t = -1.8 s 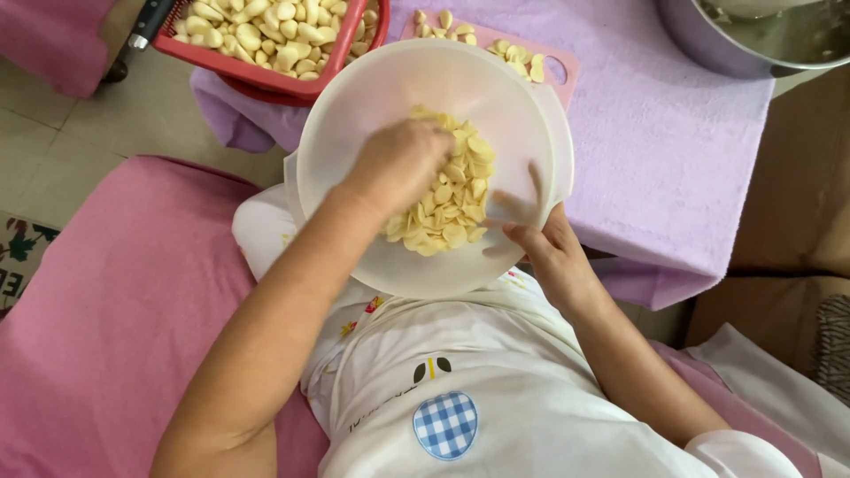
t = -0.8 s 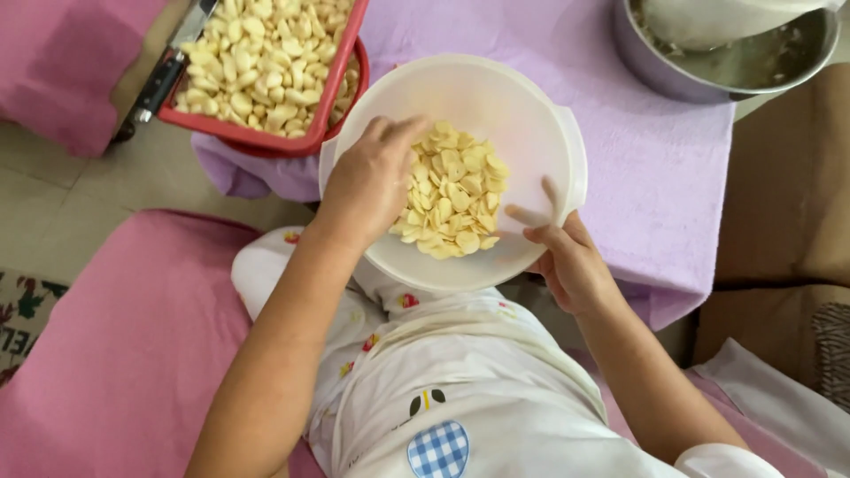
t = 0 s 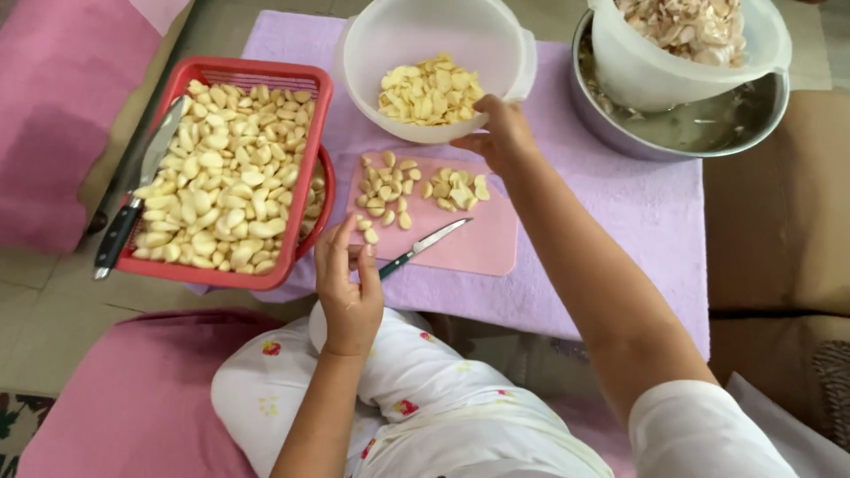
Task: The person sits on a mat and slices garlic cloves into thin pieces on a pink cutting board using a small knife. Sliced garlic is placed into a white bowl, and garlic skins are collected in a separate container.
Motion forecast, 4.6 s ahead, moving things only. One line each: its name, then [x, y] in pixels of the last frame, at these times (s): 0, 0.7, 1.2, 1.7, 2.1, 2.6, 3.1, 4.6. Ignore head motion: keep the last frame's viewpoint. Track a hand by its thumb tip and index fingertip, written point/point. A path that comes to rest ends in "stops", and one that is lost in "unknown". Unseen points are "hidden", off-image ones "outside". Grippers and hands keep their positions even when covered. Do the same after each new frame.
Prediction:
white plastic bowl of sliced garlic: [436, 66] [468, 51] stops
steel basin of water: [679, 88] [655, 82] [673, 69] [685, 78] [684, 114] [689, 129] [673, 141] [654, 113]
white plastic container of garlic skins: [688, 40] [688, 40] [688, 40] [699, 32] [701, 63] [716, 74] [716, 79] [666, 62]
left hand: [364, 248]/[355, 218] [466, 212]/[472, 182] [530, 205]/[543, 175] [529, 206]/[537, 176] [560, 186]/[573, 165] [585, 175]/[589, 174] [591, 188]/[583, 197] [604, 173]/[610, 162]
right hand: [478, 107]/[486, 97] [630, 145]/[631, 135] [610, 126]/[608, 121] [598, 123]/[602, 133] [576, 150]/[580, 158] [582, 186]/[578, 173] [613, 211]/[618, 203] [623, 193]/[627, 178]

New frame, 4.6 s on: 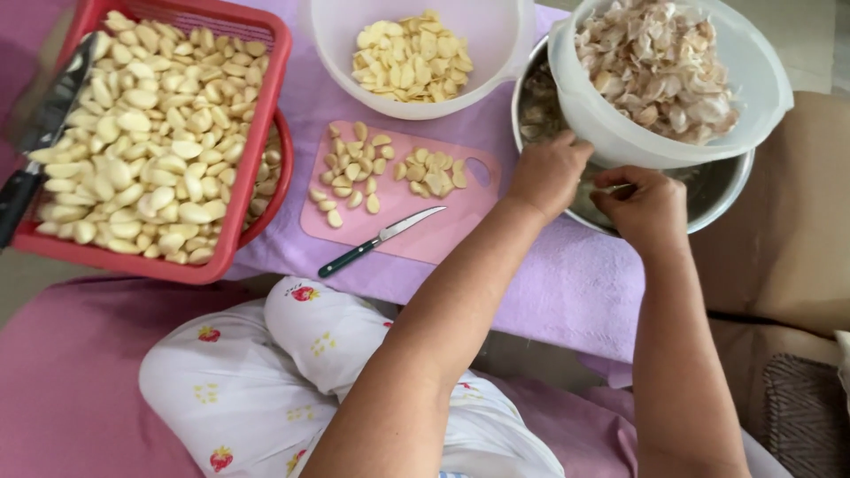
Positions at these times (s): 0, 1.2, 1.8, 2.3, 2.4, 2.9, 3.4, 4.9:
small knife with dark handle: [381, 239] [381, 239] [397, 204] [386, 196] [386, 193] [418, 208] [409, 230] [343, 246]
small pile of garlic slices: [432, 171] [432, 171] [432, 171] [422, 146] [422, 144] hidden hidden hidden
left hand: [577, 170]/[585, 160] [513, 184]/[555, 164] [380, 218]/[389, 200] [382, 223]/[383, 203] [381, 221]/[383, 202] [427, 237]/[424, 204] [443, 234]/[433, 203] [384, 254]/[383, 219]
right hand: [594, 195]/[599, 179] [595, 177]/[592, 156] [547, 152]/[544, 142] [443, 132]/[437, 118] [438, 137]/[434, 120] [425, 158]/[432, 150] [440, 156]/[431, 148] [433, 182]/[432, 166]

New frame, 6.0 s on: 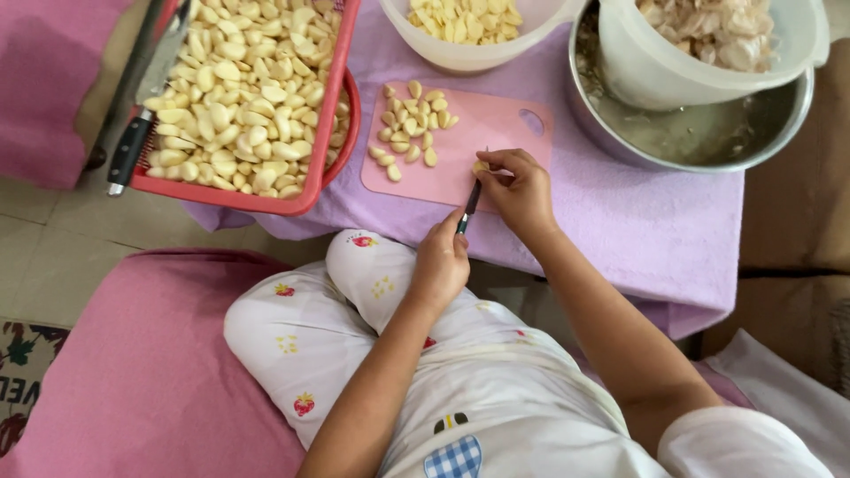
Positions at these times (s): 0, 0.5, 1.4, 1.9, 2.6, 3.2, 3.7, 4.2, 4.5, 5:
small knife with dark handle: [471, 202] [270, 133] [419, 181] [404, 170] [403, 161] [433, 195] [465, 204] [474, 205] [477, 204] [480, 200]
peeled garlic clove: hidden hidden hidden hidden [449, 127] [474, 162] [478, 177] [483, 188] stops
left hand: [459, 236]/[464, 209] [301, 206]/[272, 160] [413, 236]/[407, 200] [411, 200]/[400, 170] [416, 197]/[397, 170] [437, 221]/[429, 193] [460, 237]/[461, 206] [460, 254]/[469, 216] [458, 263]/[468, 219] [460, 256]/[470, 213]
right hand: [480, 174]/[480, 154] [287, 14]/outside [617, 145]/[634, 140] [642, 98]/[655, 90] [450, 142]/[447, 124] [477, 169]/[479, 155] [483, 181]/[486, 171] [488, 192]/[494, 183] stops

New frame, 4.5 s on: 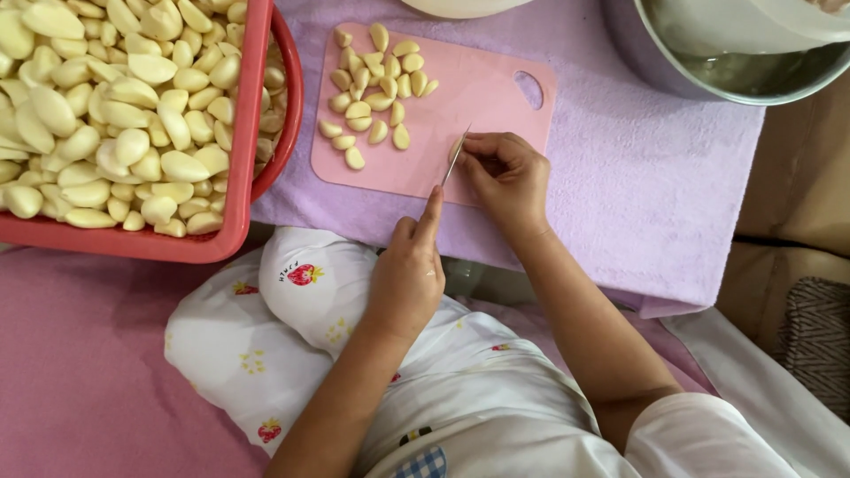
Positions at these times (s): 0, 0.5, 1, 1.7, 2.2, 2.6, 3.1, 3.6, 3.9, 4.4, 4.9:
small knife with dark handle: [449, 170] [451, 163] [452, 155] [442, 156] [450, 157] [448, 160] [450, 149] [444, 153] [444, 159] [447, 158] [458, 131]
left hand: [426, 239]/[437, 190] [428, 229]/[440, 179] [430, 218]/[442, 170] [422, 222]/[433, 175] [425, 224]/[438, 177] [424, 230]/[437, 182] [431, 214]/[442, 168] [425, 216]/[435, 173] [423, 223]/[435, 177] [422, 224]/[435, 176] [436, 191]/[448, 146]

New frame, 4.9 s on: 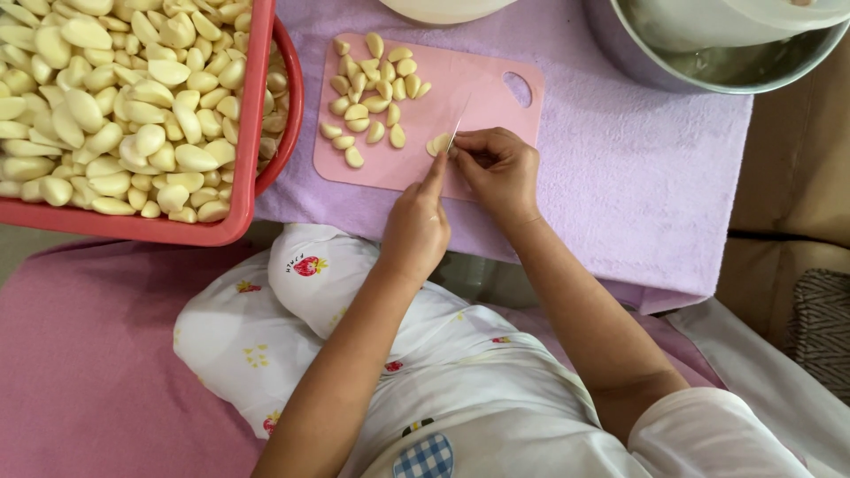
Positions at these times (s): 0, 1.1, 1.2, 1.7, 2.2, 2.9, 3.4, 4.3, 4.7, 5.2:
small knife with dark handle: [452, 138] [439, 164] [438, 166] [441, 162] [451, 139] [437, 163] [442, 161] [446, 150] [450, 139] [440, 163]
left hand: [433, 196]/[443, 153] [420, 229]/[429, 181] [419, 229]/[429, 182] [424, 223]/[433, 176] [435, 199]/[442, 153] [418, 224]/[426, 183] [423, 228]/[431, 179] [432, 214]/[438, 165] [435, 200]/[441, 153] [422, 226]/[429, 180]

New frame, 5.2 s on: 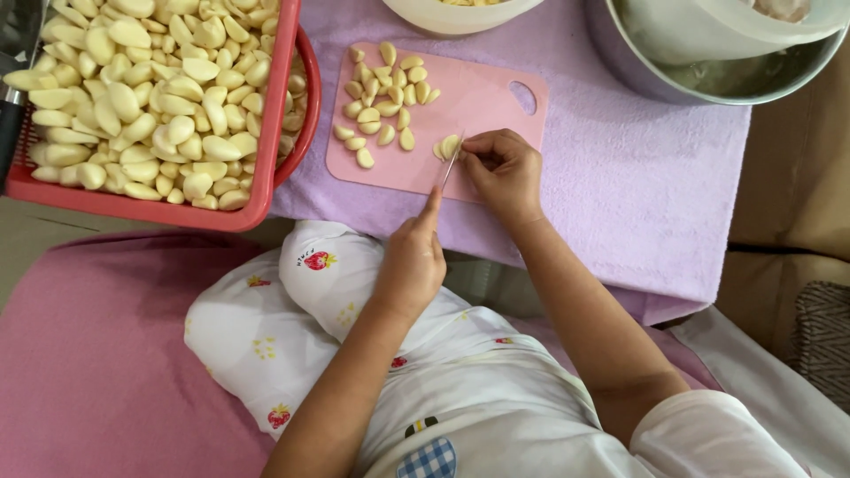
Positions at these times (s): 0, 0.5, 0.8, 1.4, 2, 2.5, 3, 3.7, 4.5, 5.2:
small knife with dark handle: [448, 171] [451, 167] [455, 156] [453, 159] [449, 169] [451, 165] [459, 149] [448, 172] [443, 166] [441, 169]
peeled garlic clove: [453, 147] [454, 148] [455, 149] [455, 148] [454, 149] [454, 148] [455, 149] [454, 134] [457, 121] hidden
left hand: [428, 232]/[436, 188] [431, 229]/[441, 184] [442, 212]/[449, 169] [437, 219]/[446, 174] [429, 232]/[439, 186] [431, 226]/[441, 183] [441, 205]/[451, 162] [433, 231]/[440, 191] [434, 214]/[436, 177] [431, 214]/[435, 177]
right hand: [467, 154]/[466, 146] [467, 154]/[468, 145] [465, 155]/[468, 148] [467, 153]/[468, 146] [465, 155]/[467, 146] [466, 154]/[468, 145] [463, 152]/[469, 147] [467, 137]/[472, 125] [470, 123]/[452, 97] [446, 120]/[440, 102]

